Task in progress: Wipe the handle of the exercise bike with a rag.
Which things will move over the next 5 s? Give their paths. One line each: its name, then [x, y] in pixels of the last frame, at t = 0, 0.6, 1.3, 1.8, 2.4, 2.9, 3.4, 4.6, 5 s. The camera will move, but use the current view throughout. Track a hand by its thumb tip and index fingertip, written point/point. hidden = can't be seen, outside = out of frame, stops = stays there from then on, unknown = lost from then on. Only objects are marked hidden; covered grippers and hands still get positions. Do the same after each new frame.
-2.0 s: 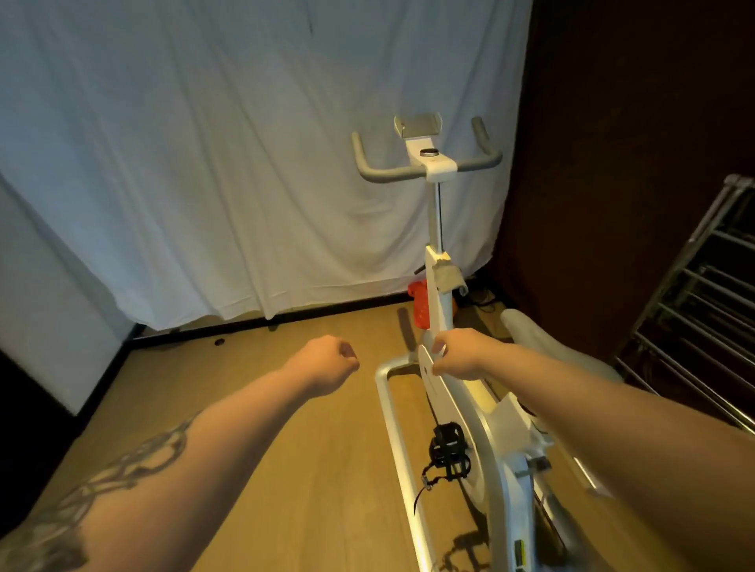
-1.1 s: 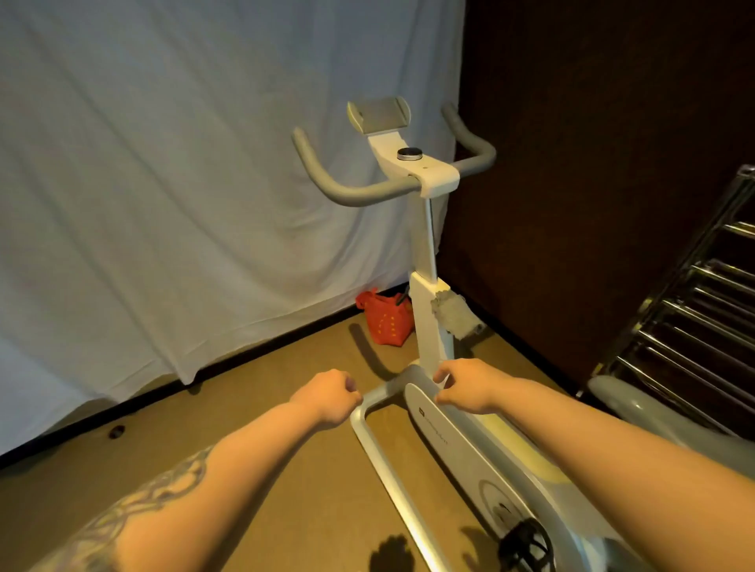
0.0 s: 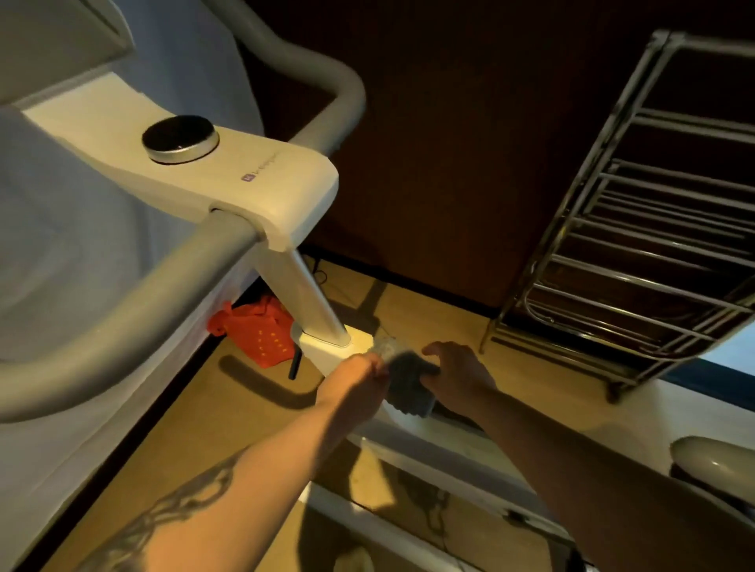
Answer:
gray rag: [406, 377] [414, 370] [394, 400] [229, 275] [205, 247] [200, 281] [218, 238] [172, 223] [131, 304]
left hand: [383, 369]/[385, 374] [396, 370]/[401, 374] [354, 459]/[366, 443] [170, 426]/[198, 405] [80, 404]/[127, 383] [71, 402]/[113, 383] [161, 366]/[156, 317] [168, 383]/[189, 359] [110, 422]/[130, 421]
right hand: [424, 376]/[420, 352] [431, 372]/[435, 358] [393, 361]/[425, 318] [199, 231]/[213, 200] [243, 260]/[177, 203] [234, 293]/[180, 227] [252, 258]/[187, 198] [210, 224]/[157, 196] [161, 315]/[112, 247]

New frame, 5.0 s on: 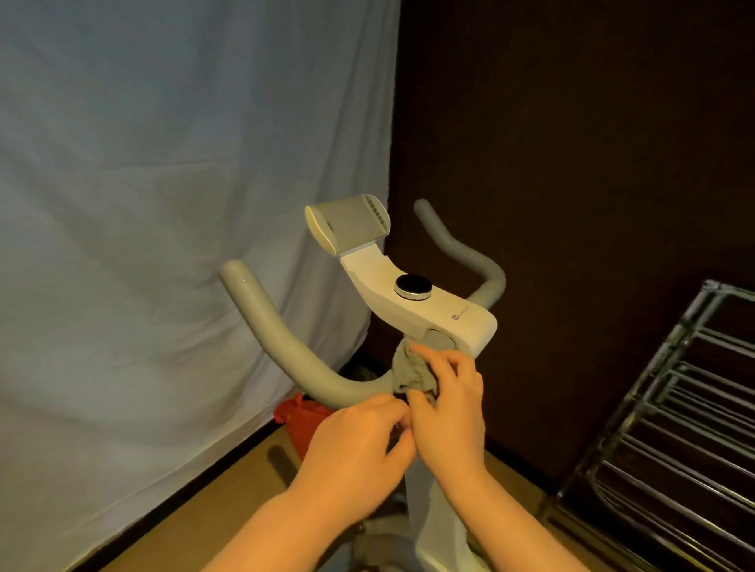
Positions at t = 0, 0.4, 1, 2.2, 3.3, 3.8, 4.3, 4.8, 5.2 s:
gray rag: [412, 369] [421, 376] [423, 356] [430, 337] [437, 344] [432, 364] [432, 357] [419, 338] [423, 356]
left hand: [418, 424]/[420, 429] [406, 420]/[413, 420] [405, 389]/[410, 389] [413, 409]/[419, 406] [406, 405]/[412, 398] [401, 405]/[413, 400] [394, 391]/[412, 374] [385, 387]/[402, 378] [379, 407]/[403, 378]
right hand: [416, 380]/[411, 339] [416, 360]/[419, 337] [417, 334]/[412, 328] [427, 335]/[418, 319] [434, 350]/[428, 320] [430, 353]/[433, 328] [428, 350]/[443, 335] [418, 332]/[409, 321] [424, 363]/[420, 335]

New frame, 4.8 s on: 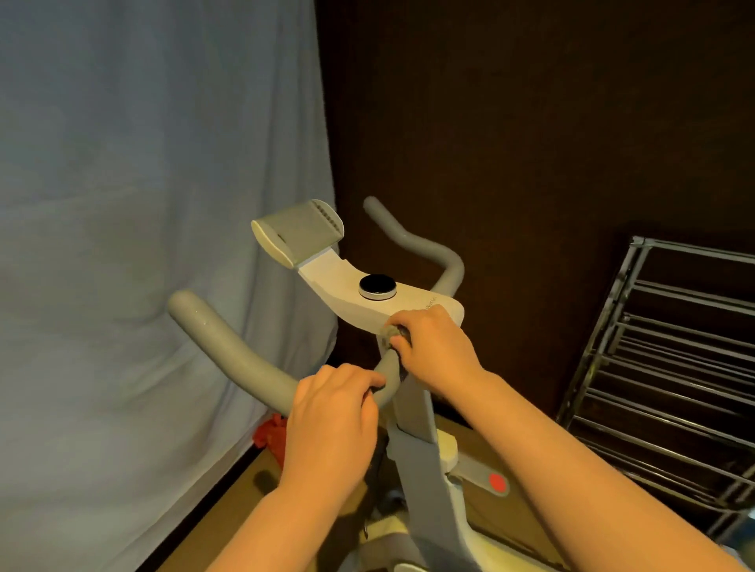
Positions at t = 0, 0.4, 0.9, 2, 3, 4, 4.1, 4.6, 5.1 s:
gray rag: [393, 339] [400, 356] [409, 390] [379, 347] [390, 362] [414, 372] [418, 361] [415, 377] [405, 364]
left hand: [367, 395]/[384, 383] [365, 416]/[385, 382] [363, 419]/[379, 383] [372, 436]/[378, 389] [374, 417]/[381, 393] [385, 410]/[391, 391] [378, 414]/[389, 395] [365, 396]/[385, 395] [364, 401]/[380, 397]
right hand: [391, 332]/[381, 323] [402, 362]/[394, 336] [399, 372]/[417, 358] [376, 337]/[362, 340] [382, 357]/[370, 353] [415, 356]/[427, 330] [418, 352]/[429, 327] [424, 361]/[434, 336] [401, 375]/[405, 337]

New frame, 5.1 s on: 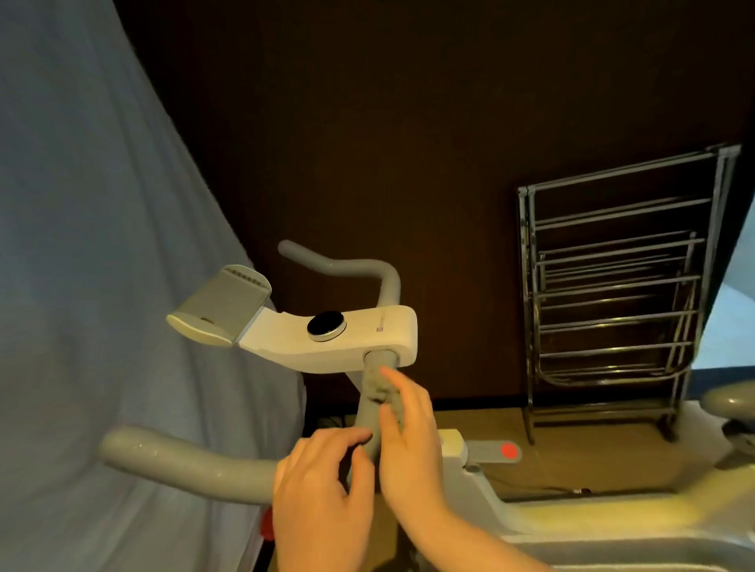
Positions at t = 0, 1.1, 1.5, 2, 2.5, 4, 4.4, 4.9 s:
gray rag: [385, 390] [355, 393] [382, 418] [401, 417] [402, 419] [395, 387] [388, 376] [395, 381]
left hand: [362, 448]/[375, 436] [357, 530]/[340, 475] [353, 514]/[348, 463] [366, 434]/[376, 411] [364, 415]/[384, 388] [362, 409]/[377, 387] [363, 405]/[377, 374] [365, 408]/[378, 384]
right hand: [385, 403]/[374, 365] [352, 399]/[341, 385] [365, 424]/[361, 398] [396, 386]/[407, 381] [396, 407]/[399, 393] [390, 380]/[398, 358] [400, 355]/[390, 351] [384, 379]/[394, 358]

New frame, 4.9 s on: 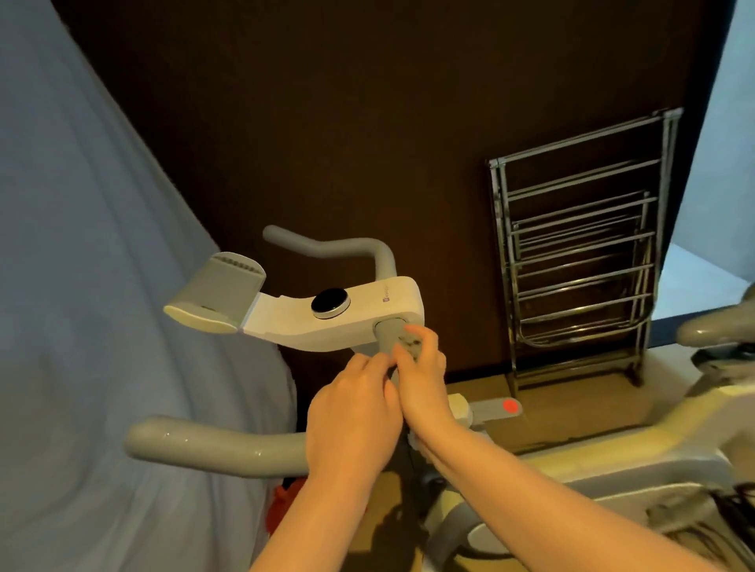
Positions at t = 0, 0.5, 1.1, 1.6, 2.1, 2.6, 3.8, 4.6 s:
gray rag: [409, 344] [420, 328] [410, 338] [418, 326] [420, 323] [417, 333] [367, 402] [315, 439]
left hand: [391, 369]/[398, 345] [376, 371]/[386, 349] [376, 374]/[383, 358] [375, 374]/[384, 359] [370, 375]/[381, 360] [367, 373]/[375, 370] [365, 438]/[339, 410] [267, 491]/[263, 451]
right hand: [400, 343]/[405, 323] [404, 327]/[409, 316] [403, 337]/[411, 325] [406, 330]/[412, 318] [412, 322]/[414, 311] [408, 350]/[416, 306] [371, 416]/[344, 417] [321, 453]/[290, 415]

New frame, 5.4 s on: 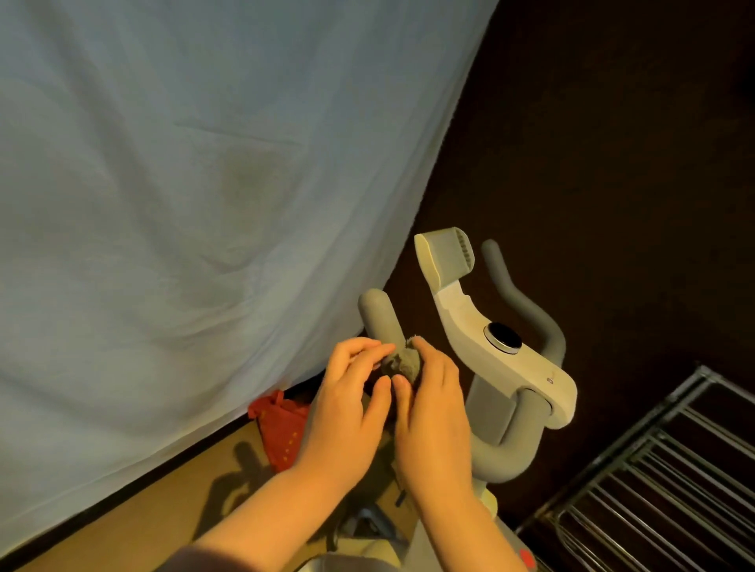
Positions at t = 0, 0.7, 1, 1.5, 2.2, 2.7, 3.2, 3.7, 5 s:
gray rag: [402, 363] [402, 337] [395, 322] [395, 328] [375, 298] [373, 290] [393, 328] [403, 355] [427, 398]
left hand: [385, 374]/[395, 344] [372, 377]/[391, 338] [379, 372]/[382, 330] [361, 330]/[373, 299] [349, 293]/[362, 271] [359, 286]/[368, 276] [374, 310]/[371, 275] [396, 342]/[375, 297] [382, 355]/[392, 331]
right hand: [393, 374]/[407, 333] [397, 337]/[403, 300] [390, 318]/[395, 288] [388, 334]/[391, 317] [374, 275]/[365, 279] [370, 284]/[363, 285] [399, 299]/[390, 304] [404, 335]/[394, 300] [425, 412]/[414, 378]

